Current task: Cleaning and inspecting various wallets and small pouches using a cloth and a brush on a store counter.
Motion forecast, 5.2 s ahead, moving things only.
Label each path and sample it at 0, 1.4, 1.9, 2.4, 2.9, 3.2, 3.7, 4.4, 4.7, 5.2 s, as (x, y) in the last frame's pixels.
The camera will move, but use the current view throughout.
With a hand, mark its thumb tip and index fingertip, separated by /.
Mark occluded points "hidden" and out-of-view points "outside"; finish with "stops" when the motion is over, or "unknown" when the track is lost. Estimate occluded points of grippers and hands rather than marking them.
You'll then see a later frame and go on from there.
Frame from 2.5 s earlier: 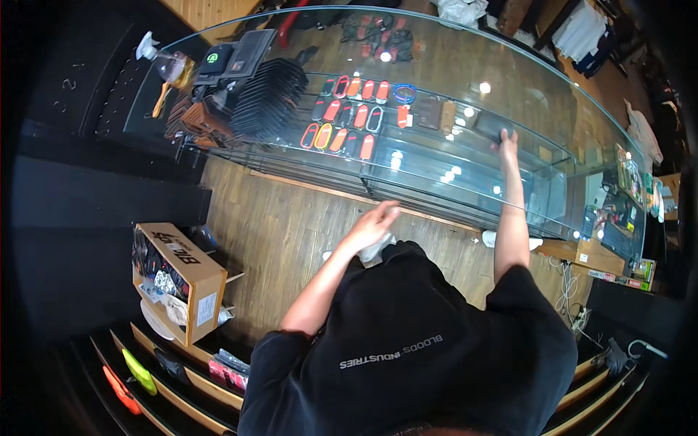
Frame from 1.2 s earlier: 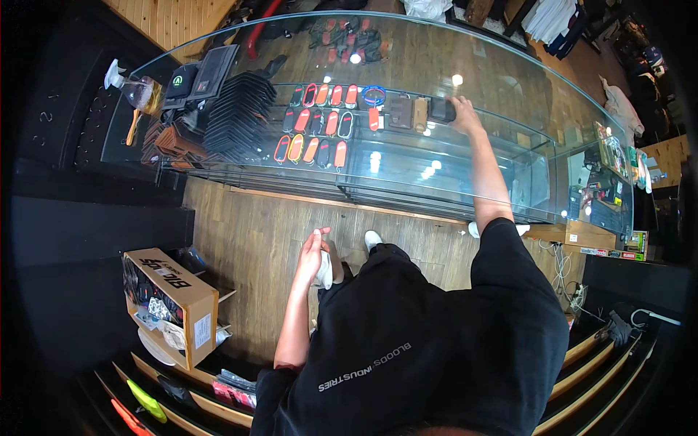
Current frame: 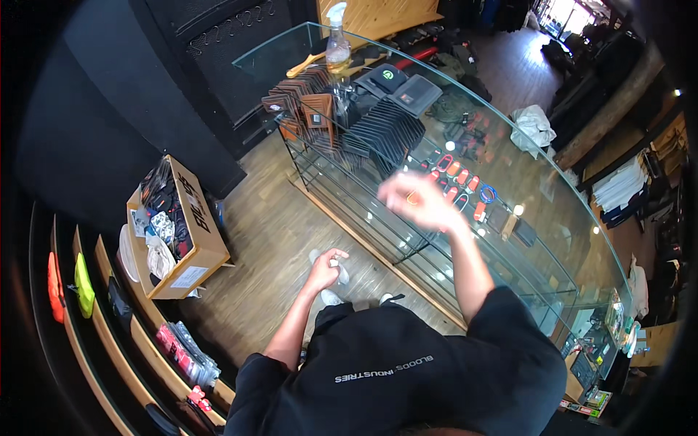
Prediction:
light grey cleaning cloth: (330, 268) (288, 191) (243, 215) (243, 106) (279, 71) (288, 59) (284, 58) (276, 62) stops
large dark grey bifold wallet: (417, 95) (426, 97) (440, 90) (449, 109) (443, 113) (435, 122) (414, 95) (220, 94) (221, 95) (263, 67)
wooden brush with black bristles: (309, 62) (309, 62) (309, 62) (309, 62) (309, 62) (309, 62) (309, 62) (340, 67) (349, 67) (346, 50)
left hand: (339, 272)/(346, 257) (244, 167)/(249, 168) (228, 173)/(234, 168) (152, 31)/(158, 22) (232, 16)/(239, 13) (283, 13)/(269, 4) (306, 38)/(313, 32) (196, 90)/(236, 73) (198, 91)/(234, 76) (242, 58)/(278, 54)
right hand: (392, 201)/(388, 193) (427, 107)/(449, 82) (446, 84)/(447, 78) (451, 98)/(451, 93) (440, 101)/(443, 93) (442, 110)/(443, 100) (418, 68)/(416, 63) (323, 71)/(341, 57) (330, 75)/(352, 57) (335, 66)/(345, 56)

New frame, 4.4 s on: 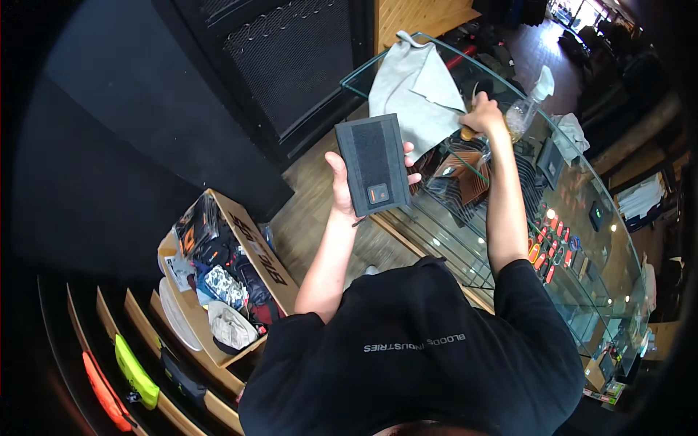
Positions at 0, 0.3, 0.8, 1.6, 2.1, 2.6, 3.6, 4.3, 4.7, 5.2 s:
large dark grey bifold wallet: (373, 165) (366, 163) (414, 115) (383, 228) (377, 271) (382, 272) (352, 292) (373, 297) (367, 298) (331, 302)
wooden brush with black bristles: (472, 111) (483, 114) (491, 98) (380, 167) (418, 291) (415, 262) (414, 288) (358, 277) (370, 296) (382, 311)
left hand: (325, 155)/(395, 130) (318, 151)/(385, 131) (378, 92)/(428, 95) (346, 232)/(388, 193) (351, 291)/(369, 242) (358, 290)/(372, 244) (337, 298)/(343, 271) (333, 294)/(358, 262) (330, 311)/(337, 269) (300, 319)/(316, 276)
right hand: (462, 118)/(477, 101) (472, 126)/(492, 105) (487, 121)/(497, 111) (410, 189)/(411, 198) (442, 288)/(449, 287) (436, 271)/(441, 274) (435, 288)/(446, 286) (385, 286)/(392, 289) (397, 292)/(407, 289) (407, 310)/(415, 306)

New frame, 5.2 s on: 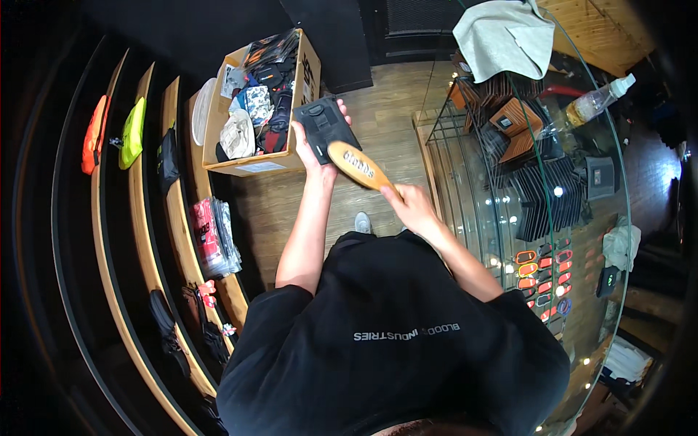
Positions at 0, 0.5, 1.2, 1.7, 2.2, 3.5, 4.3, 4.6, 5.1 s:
large dark grey bifold wallet: (326, 130) (360, 145) (368, 160) (373, 154) (364, 140) (334, 137) (338, 139) (332, 136) (344, 141)
wooden brush with black bristles: (360, 168) (405, 105) (375, 113) (400, 91) (422, 85) (362, 107) (312, 176) (424, 113) (395, 93)
left hand: (291, 121)/(331, 101) (330, 129)/(358, 118) (367, 147)/(348, 127) (356, 157)/(356, 121) (332, 154)/(352, 138) (300, 144)/(326, 127) (300, 144)/(324, 136) (286, 144)/(309, 128) (311, 144)/(336, 139)
right hand: (382, 187)/(392, 198) (399, 147)/(411, 159) (376, 172)/(381, 166) (386, 147)/(400, 147) (400, 129)/(411, 133) (379, 132)/(388, 143) (351, 190)/(363, 197) (407, 152)/(408, 165) (370, 153)/(384, 144)

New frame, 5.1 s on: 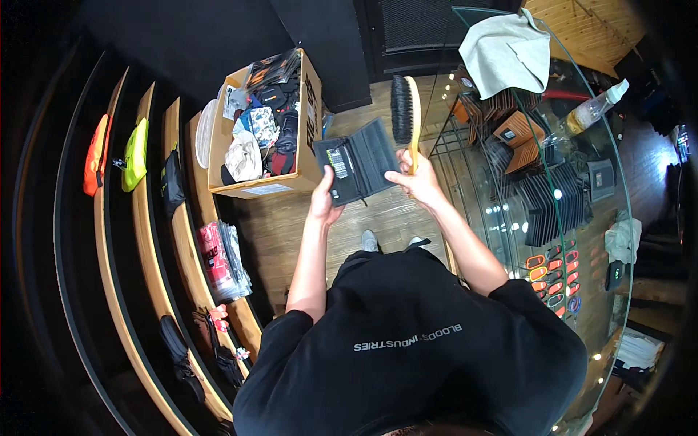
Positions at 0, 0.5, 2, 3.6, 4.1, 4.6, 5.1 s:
large dark grey bifold wallet: (358, 162) (354, 163) (479, 308) (536, 336) (539, 330) stops
wooden brush with black bristles: (407, 113) (362, 122) (497, 276) (517, 373) (533, 362) (533, 362) (493, 374)
left hand: (325, 167)/(348, 161) (353, 161)/(365, 154) (458, 283)/(469, 274) (519, 328)/(536, 330) (524, 321)/(541, 322) (525, 322)/(541, 323) (614, 229)/(610, 210)
right hand: (385, 174)/(398, 164) (365, 168)/(366, 166) (487, 315)/(497, 307) (514, 351)/(518, 352) (523, 344)/(517, 351) (522, 344)/(526, 344) (486, 358)/(482, 359)

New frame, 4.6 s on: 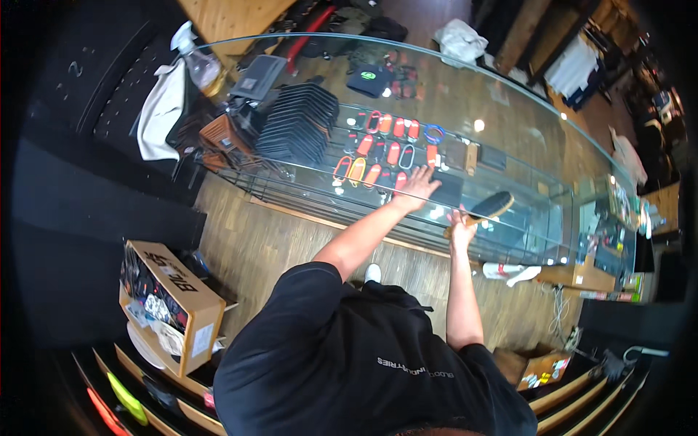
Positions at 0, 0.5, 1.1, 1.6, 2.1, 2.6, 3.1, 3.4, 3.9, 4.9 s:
dark grey wallet with strap: (257, 77) (254, 83) (250, 92) (159, 219) (148, 252) (145, 254) (126, 279) (128, 291) (143, 285) (156, 269)
wooden brush with black bristles: (487, 208) (468, 260) (359, 179) (159, 240) (145, 257) (118, 229) (145, 248) (142, 268) (152, 260) (115, 255)
left hand: (428, 201)/(441, 182) (300, 75)/(286, 73) (238, 109)/(244, 96) (174, 250)/(163, 228) (164, 269)/(147, 257) (157, 263)/(138, 259) (123, 298)/(120, 275) (115, 303)/(117, 271) (122, 299)/(132, 271) (124, 285)/(135, 256)
right hand: (457, 212)/(461, 208) (444, 259)/(444, 264) (333, 203)/(341, 211) (171, 235)/(169, 222) (157, 248)/(155, 236) (134, 228)/(137, 223) (159, 243)/(162, 238) (155, 260)/(154, 255) (155, 257)/(154, 239) (124, 241)/(131, 236)

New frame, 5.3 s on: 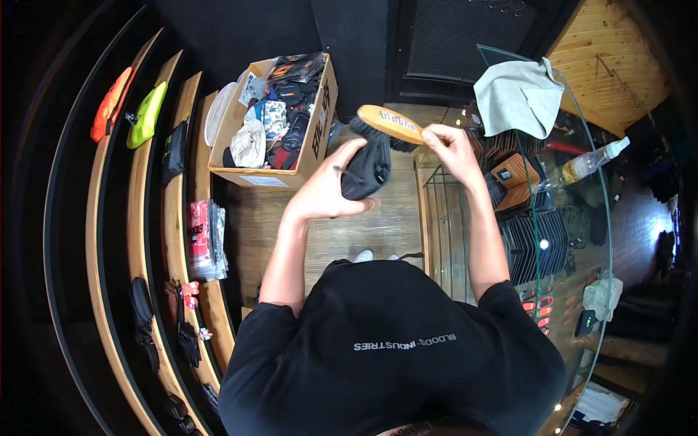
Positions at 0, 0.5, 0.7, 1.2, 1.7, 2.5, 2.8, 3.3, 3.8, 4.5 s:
dark grey wallet with strap: (366, 169) (370, 153) (376, 178) (354, 181) (357, 183) (349, 153) (352, 159) (344, 149) (334, 160) (337, 136)
wooden brush with black bristles: (390, 126) (392, 122) (381, 127) (365, 155) (357, 151) (355, 117) (360, 115) (393, 90) (389, 112) (314, 161)
left hand: (371, 202)/(368, 144) (374, 181)/(346, 130) (378, 178)/(374, 163) (338, 176)/(350, 158) (319, 171)/(351, 157) (331, 138)/(333, 130) (343, 144)/(342, 131) (320, 145)/(328, 126) (308, 163)/(325, 147) (293, 139)/(322, 134)
right hand: (422, 137)/(423, 142) (418, 136)/(425, 137) (408, 139)/(418, 140) (394, 167)/(400, 174) (379, 161)/(387, 170) (351, 170)/(367, 156) (352, 159)/(361, 153) (368, 137)/(376, 134) (375, 145)/(381, 148) (330, 181)/(339, 192)

